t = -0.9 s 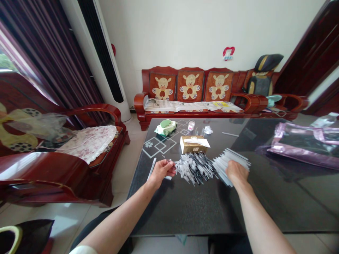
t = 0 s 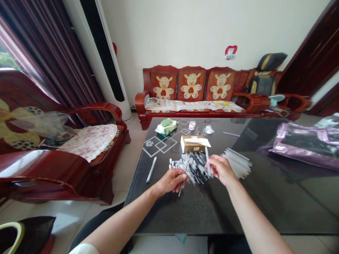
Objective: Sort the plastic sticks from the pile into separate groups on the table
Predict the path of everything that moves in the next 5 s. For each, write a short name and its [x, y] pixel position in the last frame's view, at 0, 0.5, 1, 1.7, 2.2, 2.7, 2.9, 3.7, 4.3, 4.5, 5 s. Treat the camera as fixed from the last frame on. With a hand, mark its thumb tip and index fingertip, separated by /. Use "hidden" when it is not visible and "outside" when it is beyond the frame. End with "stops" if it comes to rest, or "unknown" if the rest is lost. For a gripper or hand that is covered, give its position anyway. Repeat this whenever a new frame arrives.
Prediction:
translucent plastic pen barrel: [208, 161] [205, 156] [193, 164] [181, 180] [168, 162] [168, 162] [170, 166] [172, 168] [173, 165] stops
thin black pen refill: [183, 181] [185, 184] [186, 171] hidden hidden hidden hidden hidden hidden hidden hidden
left hand: [188, 175]/[188, 182] [191, 180]/[193, 188] [185, 169]/[187, 170] [181, 166]/[182, 172] [169, 157]/[166, 153] [168, 158]/[167, 157] [170, 160]/[170, 160] [171, 162]/[171, 161] [171, 160]/[168, 159] stops
right hand: [208, 160]/[208, 162] [203, 159]/[202, 155] [192, 165]/[193, 163] [180, 171]/[179, 179] [173, 183]/[169, 174] [196, 166]/[194, 167] [206, 167]/[205, 169] [198, 170]/[199, 173] [192, 170]/[190, 166] [189, 171]/[188, 169] [186, 172]/[187, 170]

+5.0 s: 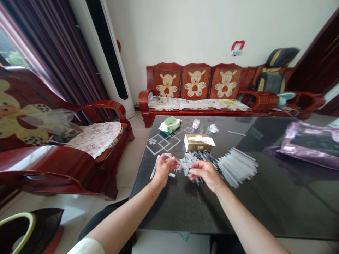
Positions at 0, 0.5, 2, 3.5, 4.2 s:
translucent plastic pen barrel: [177, 161] [177, 161] [179, 161] [180, 162] [190, 157]
left hand: [176, 157]/[171, 156] [176, 156]/[170, 155] [175, 157]/[170, 156] [175, 157]/[171, 156] [174, 162]/[177, 159]
right hand: [191, 170]/[191, 169] [191, 169]/[191, 168] [191, 163]/[190, 168] [189, 165]/[190, 170] [194, 162]/[193, 167]

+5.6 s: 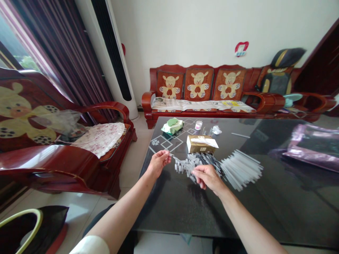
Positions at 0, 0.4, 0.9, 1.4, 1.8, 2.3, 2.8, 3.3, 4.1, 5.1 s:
translucent plastic pen barrel: [183, 164] [183, 164] [182, 165] [181, 165] [179, 164] [155, 160] [155, 167] [159, 162] [156, 169] [159, 168]
small translucent pen cap: [169, 154] [172, 157] [173, 160] [173, 158] [172, 156] [155, 149] hidden hidden hidden hidden
left hand: [170, 152]/[169, 154] [174, 156]/[172, 157] [173, 156]/[171, 158] [173, 153]/[171, 155] [171, 152]/[171, 153] [156, 148]/[158, 146] [162, 164]/[162, 156] [162, 165]/[169, 162] [152, 162]/[162, 155] [153, 170]/[155, 167]
right hand: [193, 171]/[195, 178] [193, 171]/[193, 175] [192, 171]/[194, 180] [190, 172]/[189, 177] [188, 172]/[187, 177] [190, 170]/[188, 174] [196, 167]/[194, 171] [229, 157]/[228, 159] [219, 160]/[218, 162] [218, 161]/[217, 162]

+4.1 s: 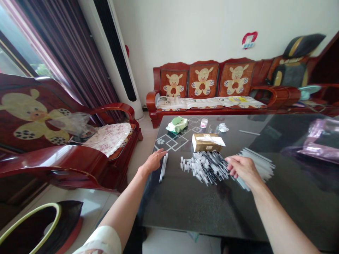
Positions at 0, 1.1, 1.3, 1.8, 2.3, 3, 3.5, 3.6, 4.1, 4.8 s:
translucent plastic pen barrel: hidden hidden hidden hidden hidden [199, 179] [187, 168] [187, 167] [182, 161] [172, 154]
thin black pen refill: hidden hidden hidden hidden hidden hidden [212, 165] [213, 165] [210, 161] [198, 166]
left hand: [158, 161]/[168, 154] [160, 168]/[161, 165] [160, 168]/[161, 165] [175, 161]/[177, 157] [182, 166]/[186, 164] [197, 172]/[196, 173] [190, 164]/[188, 166] [190, 164]/[188, 166] [184, 159]/[184, 161] [172, 153]/[172, 152]
right hand: [226, 159]/[225, 161] [225, 160]/[224, 161] [237, 157]/[235, 158] unknown

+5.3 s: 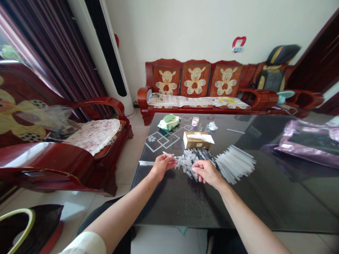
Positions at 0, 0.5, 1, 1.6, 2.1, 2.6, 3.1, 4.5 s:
translucent plastic pen barrel: [173, 157] [178, 160] [181, 167] [168, 155] [168, 156] [169, 156] [175, 158] [176, 159]
left hand: [173, 156]/[173, 156] [179, 160]/[179, 161] [180, 162]/[180, 163] [167, 153]/[168, 154] [168, 153]/[169, 154] [168, 154]/[170, 155] [174, 155]/[174, 157] [176, 155]/[175, 157]
right hand: [193, 169]/[193, 170] [191, 169]/[185, 163] [188, 168]/[187, 172] [202, 165]/[200, 167] [208, 168]/[206, 171] [203, 172]/[203, 173] [189, 168]/[190, 166] [188, 165]/[188, 173]

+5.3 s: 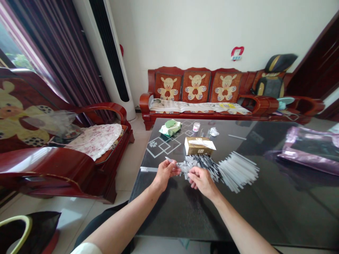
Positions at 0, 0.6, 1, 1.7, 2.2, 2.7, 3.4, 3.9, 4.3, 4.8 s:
translucent plastic pen barrel: [177, 165] [177, 164] [177, 165] [178, 167] [195, 160] [195, 160] [187, 164] [185, 166] [184, 168] [183, 169]
left hand: [177, 161]/[176, 163] [177, 161]/[176, 163] [177, 161]/[177, 163] [179, 163]/[179, 165] [176, 165]/[178, 164] [175, 172]/[175, 171] [173, 160]/[175, 155] [170, 158]/[169, 157] [172, 158]/[170, 159] [173, 159]/[170, 161]
right hand: [189, 173]/[189, 177] [188, 173]/[189, 176] [188, 173]/[189, 178] [187, 177]/[187, 184] [196, 169]/[197, 177] [197, 169]/[198, 175] [195, 172]/[196, 179] [194, 174]/[196, 183] [192, 176]/[195, 184] [191, 176]/[193, 185]

